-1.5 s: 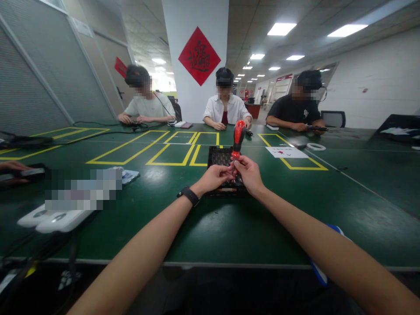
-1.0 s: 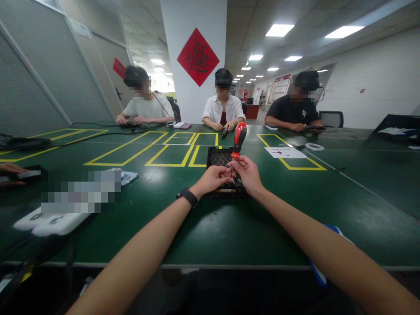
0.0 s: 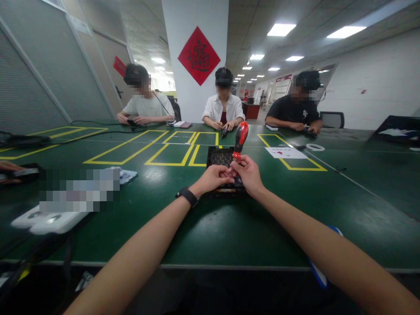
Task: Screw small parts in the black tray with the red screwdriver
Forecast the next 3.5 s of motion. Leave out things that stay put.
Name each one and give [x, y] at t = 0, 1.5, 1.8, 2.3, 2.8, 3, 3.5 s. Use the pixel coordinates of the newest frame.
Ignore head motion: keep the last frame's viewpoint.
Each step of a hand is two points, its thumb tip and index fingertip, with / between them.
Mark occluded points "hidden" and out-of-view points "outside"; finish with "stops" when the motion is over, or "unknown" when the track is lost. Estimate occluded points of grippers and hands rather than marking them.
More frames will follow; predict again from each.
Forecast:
red and black screwdriver: [238, 150] [236, 149] [238, 149] [240, 150] [237, 149] [238, 150] [252, 154]
left hand: [236, 182]/[233, 179] [234, 180]/[236, 178] [235, 181]/[235, 178] [234, 179]/[233, 179] [235, 179]/[234, 178] [235, 181]/[234, 178] [226, 171]/[229, 170]
right hand: [234, 163]/[234, 160] [235, 163]/[232, 160] [234, 163]/[233, 161] [236, 162]/[234, 159] [235, 162]/[233, 160] [234, 163]/[235, 161] [244, 156]/[243, 153]

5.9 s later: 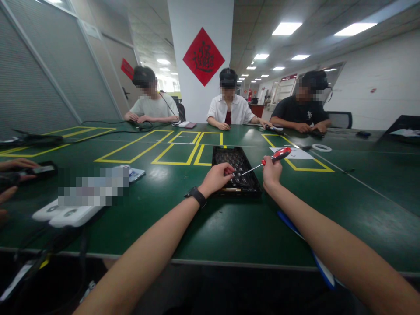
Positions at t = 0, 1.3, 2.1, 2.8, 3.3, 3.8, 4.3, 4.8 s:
red and black screwdriver: [270, 160] [267, 159] [266, 155] [266, 150] [259, 153] [258, 155] [258, 155] [263, 150]
left hand: [232, 176]/[235, 172] [235, 176]/[235, 172] [233, 175]/[231, 177] [233, 171]/[235, 171] [241, 172]/[240, 183] [240, 170]/[239, 184] [241, 172]/[239, 187] [241, 175]/[237, 178]
right hand: [267, 157]/[265, 160] [267, 153]/[266, 159] [261, 153]/[259, 157] [259, 154]/[253, 155] [253, 156]/[250, 159] [253, 156]/[249, 160] [254, 155]/[250, 159] [259, 149]/[254, 153]

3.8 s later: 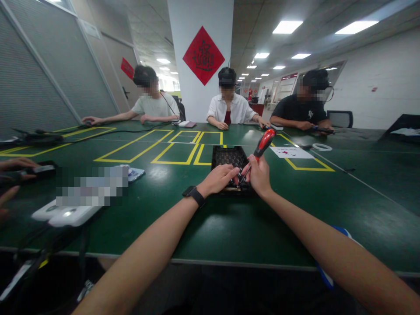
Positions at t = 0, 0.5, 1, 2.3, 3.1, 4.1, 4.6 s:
left hand: [239, 169]/[239, 184] [240, 171]/[238, 187] [241, 174]/[236, 178] [247, 182]/[240, 180] [244, 179]/[244, 181] [247, 181]/[241, 179] [245, 179]/[243, 179]
right hand: [253, 155]/[249, 159] [254, 154]/[250, 159] [258, 148]/[254, 152] [255, 158]/[252, 156] [255, 159]/[249, 154] stops

